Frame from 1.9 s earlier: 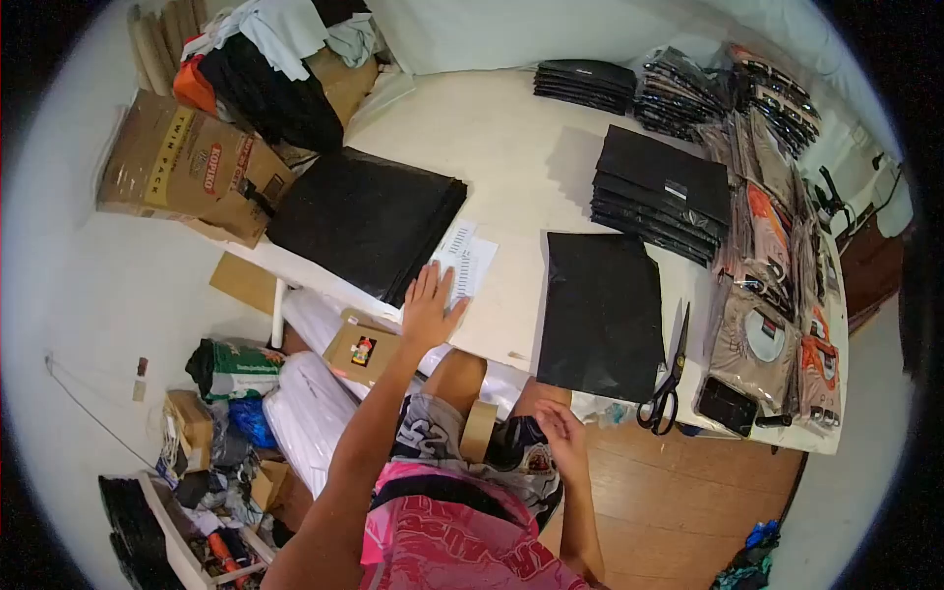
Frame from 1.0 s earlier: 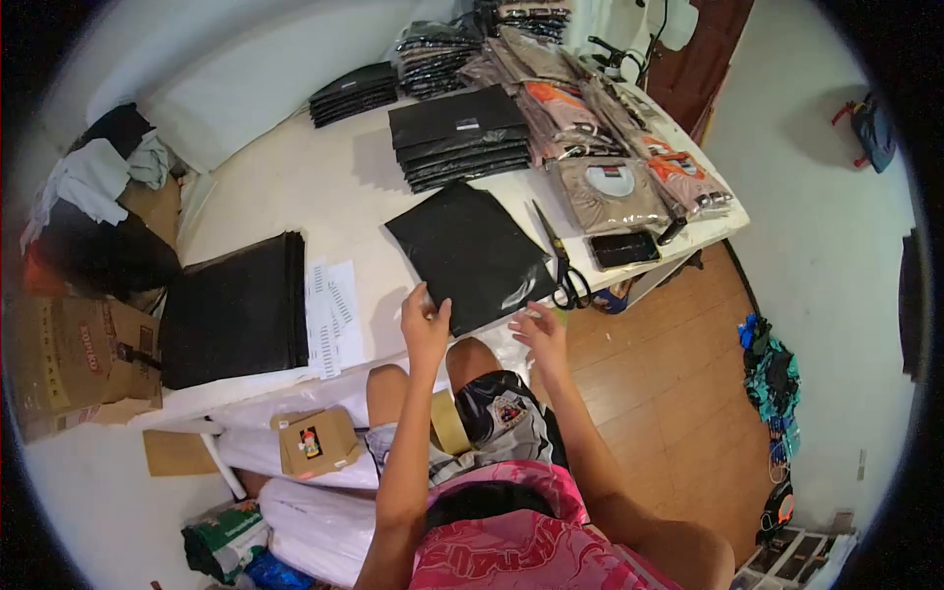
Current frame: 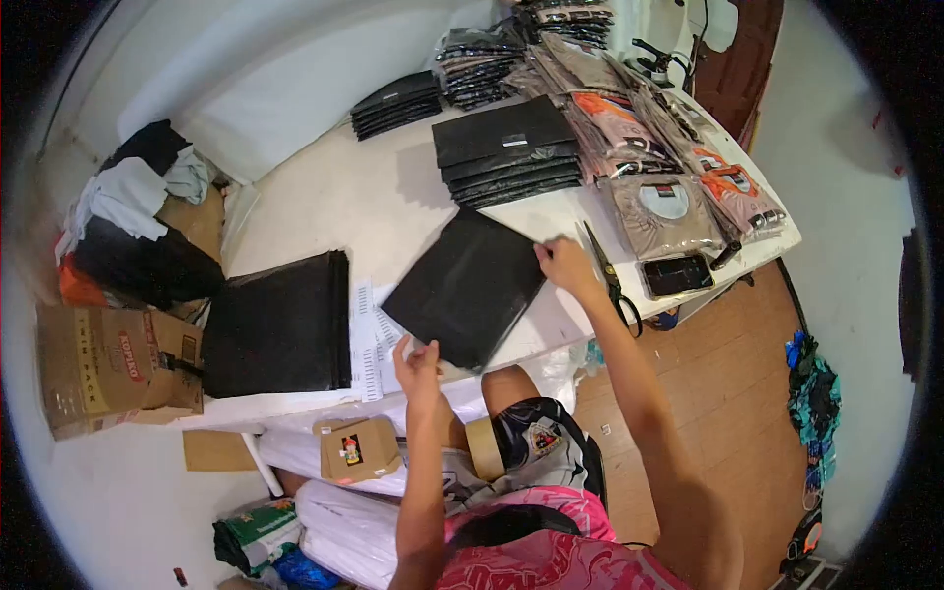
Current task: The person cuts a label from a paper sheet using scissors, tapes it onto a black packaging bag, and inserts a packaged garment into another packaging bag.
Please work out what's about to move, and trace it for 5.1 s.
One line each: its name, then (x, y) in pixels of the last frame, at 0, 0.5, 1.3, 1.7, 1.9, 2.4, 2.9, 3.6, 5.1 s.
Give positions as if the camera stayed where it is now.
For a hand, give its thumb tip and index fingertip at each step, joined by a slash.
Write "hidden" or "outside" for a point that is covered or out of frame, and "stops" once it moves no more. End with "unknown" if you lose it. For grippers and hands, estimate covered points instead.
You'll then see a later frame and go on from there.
black packaging bag: (465, 288) (459, 303) (477, 322) (480, 317) (484, 319) (473, 322) (474, 322) (472, 323) (466, 321)
left hand: (431, 347)/(404, 338) (396, 353)/(384, 341) (402, 373)/(400, 365) (468, 283)/(455, 256) (496, 301)/(482, 268) (472, 316)/(458, 285) (407, 340)/(394, 328) (395, 341)/(392, 324) (375, 282)/(371, 274)
right hand: (532, 249)/(539, 249) (539, 311)/(542, 300) (516, 237)/(529, 231) (516, 241)/(529, 236) (521, 245)/(530, 239) (469, 310)/(469, 284) (538, 303)/(548, 298) (553, 306)/(546, 294) (538, 242)/(537, 233)

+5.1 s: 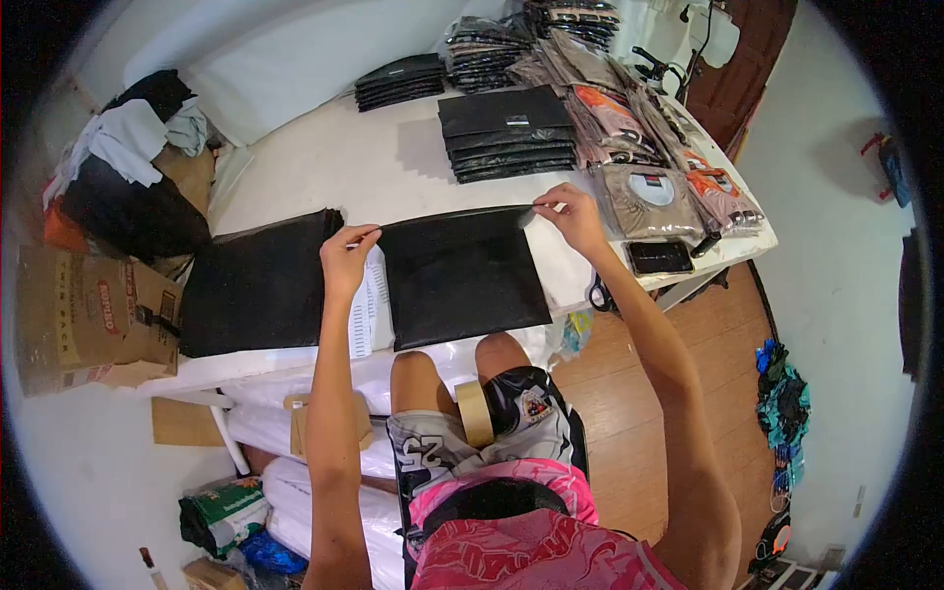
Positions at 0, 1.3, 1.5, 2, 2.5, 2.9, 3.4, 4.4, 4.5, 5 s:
left hand: (377, 234)/(373, 225) (394, 317)/(391, 309) (395, 314)/(389, 301) (392, 315)/(387, 303) (395, 325)/(389, 316) (392, 328)/(388, 321) (392, 329)/(389, 321) (462, 289)/(458, 276) (480, 284)/(473, 262) (484, 289)/(472, 258)
right hand: (537, 208)/(536, 200) (549, 301)/(547, 292) (548, 300)/(547, 292) (549, 302)/(547, 292) (548, 303)/(546, 292) (548, 304)/(546, 294) (547, 307)/(545, 296) (534, 328)/(541, 306) (534, 328)/(541, 308) (521, 222)/(533, 228)

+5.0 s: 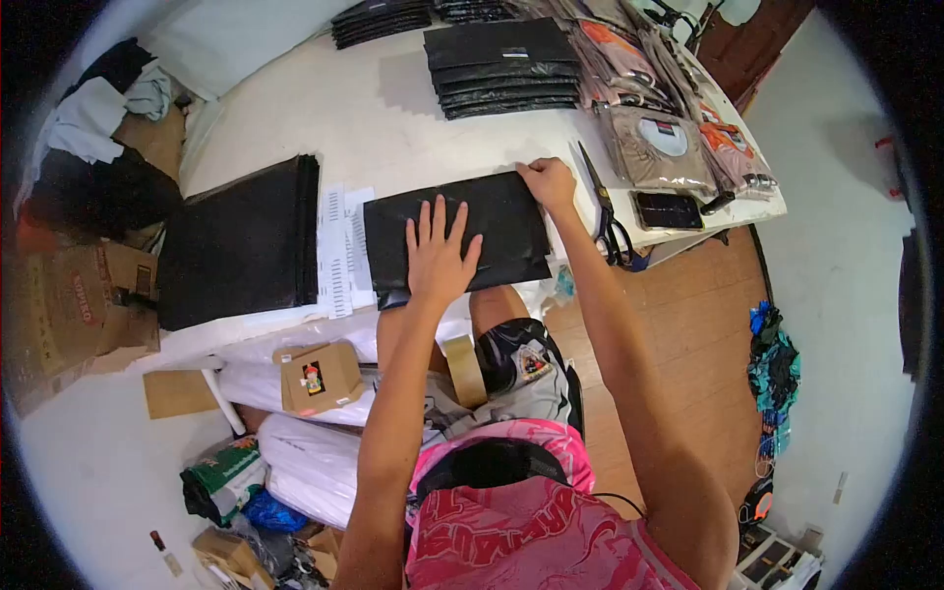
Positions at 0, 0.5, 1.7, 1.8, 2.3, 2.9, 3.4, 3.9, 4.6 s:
black packaging bag: (457, 237) (457, 238) (459, 237) (459, 236) (464, 234) (464, 234) (460, 235) (473, 228) (476, 225)
right hand: (518, 163)/(531, 169) (520, 165)/(528, 168) (512, 173)/(520, 173) (513, 168)/(521, 171) (523, 170)/(530, 172) (481, 220)/(478, 196) (522, 267)/(527, 233) (542, 268)/(538, 252) (547, 267)/(542, 250)

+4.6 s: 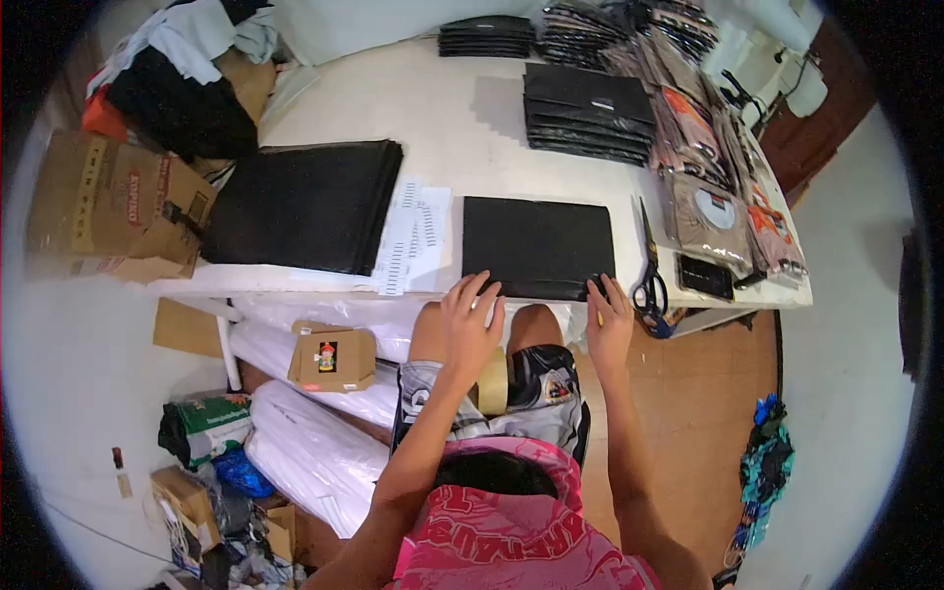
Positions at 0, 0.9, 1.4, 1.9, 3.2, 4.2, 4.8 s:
large black scissors: (651, 260) (651, 260) (651, 260) (652, 262) (536, 376) stops
small white sheet of printed labels: hidden (424, 222) (429, 212) (433, 219) (461, 299) (482, 314) (425, 210)
left hand: (499, 301)/(496, 287) (428, 231)/(428, 205) (425, 236)/(425, 208) (440, 227)/(433, 214) (448, 297)/(465, 282) (476, 313)/(489, 305) (430, 208)/(421, 212)
right hand: (592, 299)/(591, 283) (630, 316)/(631, 307) (626, 313)/(630, 303) (648, 300)/(657, 287) (517, 451)/(528, 428) (512, 448)/(535, 431) (521, 443)/(541, 434)

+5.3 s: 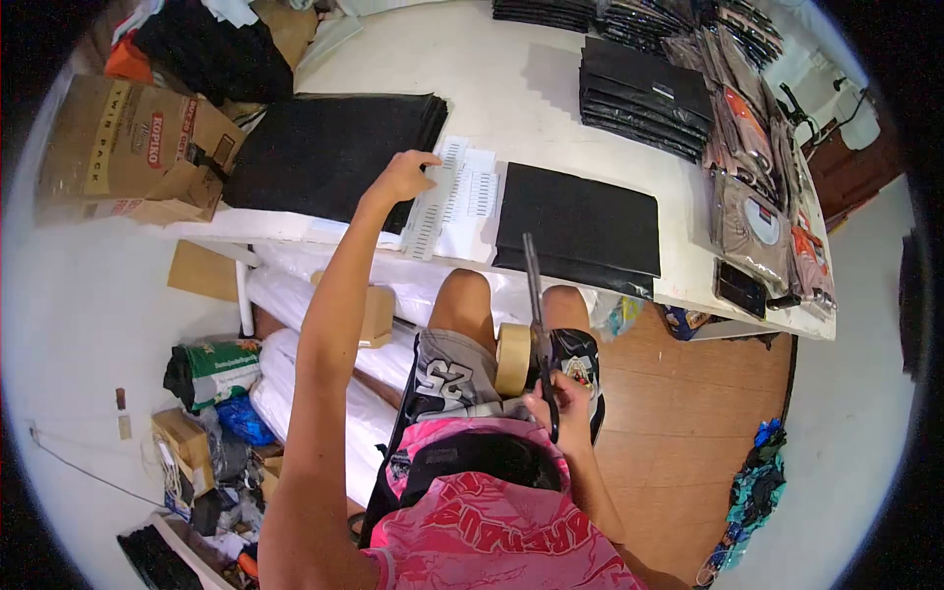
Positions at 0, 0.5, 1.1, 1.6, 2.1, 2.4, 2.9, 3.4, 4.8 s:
large black scissors: (541, 339) (531, 348) (540, 349) (553, 370) (556, 379) (555, 376) (556, 371) (554, 363) (572, 273)
small white sheet of printed labels: (441, 165) (441, 183) (475, 249) (504, 284) (512, 293) (513, 296) (513, 296) (511, 292) (538, 220)
left hand: (432, 185)/(439, 163) (434, 198)/(436, 170) (479, 276)/(477, 267) (501, 312)/(506, 301) (505, 317)/(516, 311) (511, 315)/(524, 315) (511, 315)/(524, 314) (516, 318)/(519, 313) (539, 230)/(548, 221)
right hand: (522, 400)/(540, 403) (511, 401)/(532, 407) (525, 421)/(535, 409) (530, 460)/(544, 437) (524, 466)/(548, 443) (533, 465)/(546, 438) (524, 458)/(551, 441) (521, 451)/(554, 438) (552, 338)/(569, 348)

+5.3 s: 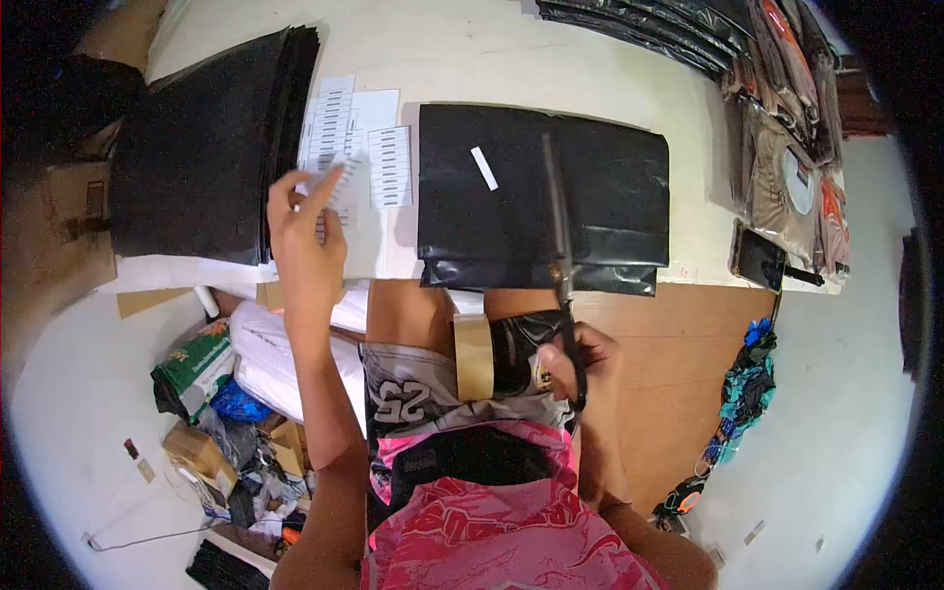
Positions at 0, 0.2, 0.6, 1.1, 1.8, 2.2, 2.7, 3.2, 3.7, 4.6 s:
large black scissors: (563, 280) (657, 316) (728, 252) (725, 232) (731, 275) stops
roll of packing tape: (474, 357) (474, 357) (474, 357) (472, 361) (472, 359) (472, 352) (477, 416) (491, 429) (475, 411) (486, 389)
left hand: (327, 217)/(339, 174) (369, 194)/(373, 150) (490, 209)/(495, 169) (474, 382)/(463, 348) (487, 389)/(455, 352) (486, 398)/(463, 348) (421, 452)/(449, 380) (467, 471)/(480, 421) (478, 457)/(462, 428) (482, 424)/(472, 399)
right hand: (538, 348)/(553, 362) (629, 325)/(638, 335) (701, 289)/(715, 280) (709, 272)/(724, 258) (499, 325)/(491, 313) (521, 307)/(511, 292) (525, 463)/(490, 421) (524, 458)/(498, 435) (504, 438)/(521, 386) (481, 443)/(485, 425)

